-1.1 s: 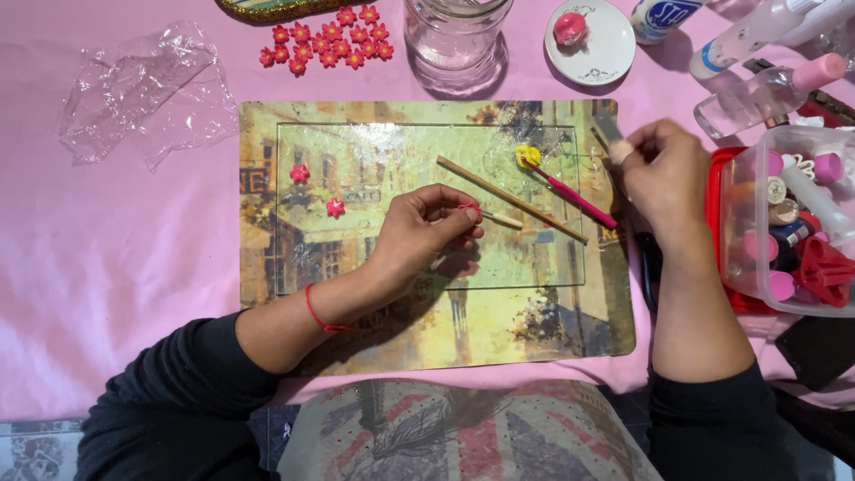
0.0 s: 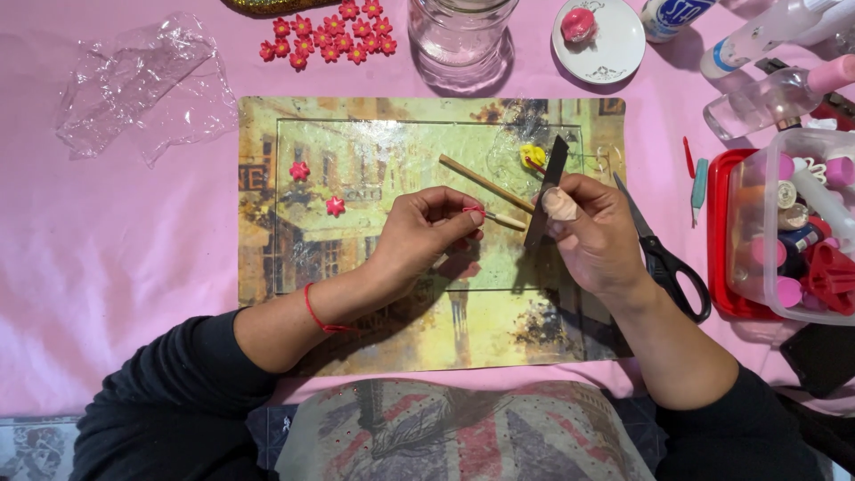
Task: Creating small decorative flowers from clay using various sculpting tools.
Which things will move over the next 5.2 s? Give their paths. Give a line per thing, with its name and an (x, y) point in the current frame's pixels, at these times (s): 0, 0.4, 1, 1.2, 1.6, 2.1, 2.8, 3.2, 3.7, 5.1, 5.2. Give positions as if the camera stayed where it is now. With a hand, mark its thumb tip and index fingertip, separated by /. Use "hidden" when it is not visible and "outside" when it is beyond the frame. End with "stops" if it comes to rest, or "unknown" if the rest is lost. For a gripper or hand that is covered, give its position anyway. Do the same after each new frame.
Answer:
right hand: (548, 193)/(551, 200) (544, 188)/(541, 191) (514, 209)/(529, 198) (509, 218)/(519, 209) (512, 216)/(517, 216) (531, 209)/(523, 203) (518, 211)/(525, 210) (543, 207)/(531, 181) (528, 206)/(533, 157) (522, 202)/(539, 188) (524, 201)/(541, 191)

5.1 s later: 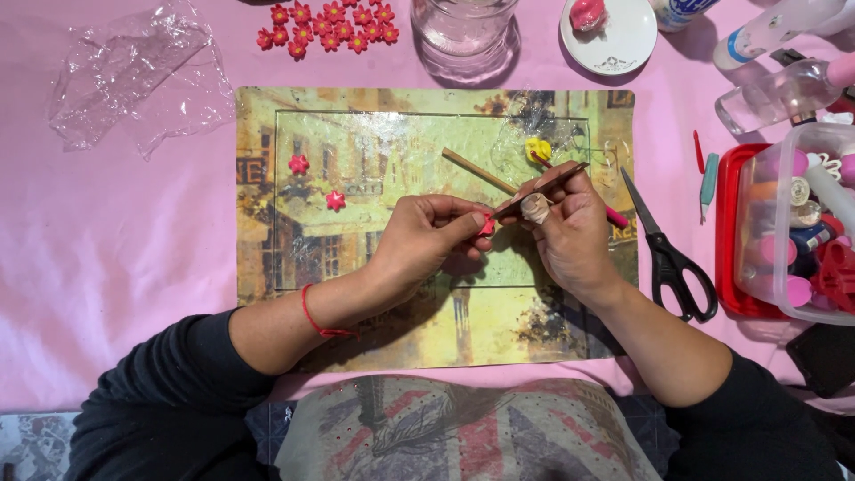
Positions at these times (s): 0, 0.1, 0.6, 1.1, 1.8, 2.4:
flat metal blade: (540, 187) (541, 189) (561, 188) (553, 193) (559, 200) (569, 189)
right hand: (528, 198)/(545, 183) (529, 197)/(547, 187) (550, 192)/(570, 185) (538, 197)/(557, 190) (535, 201)/(558, 201) (548, 197)/(575, 185)

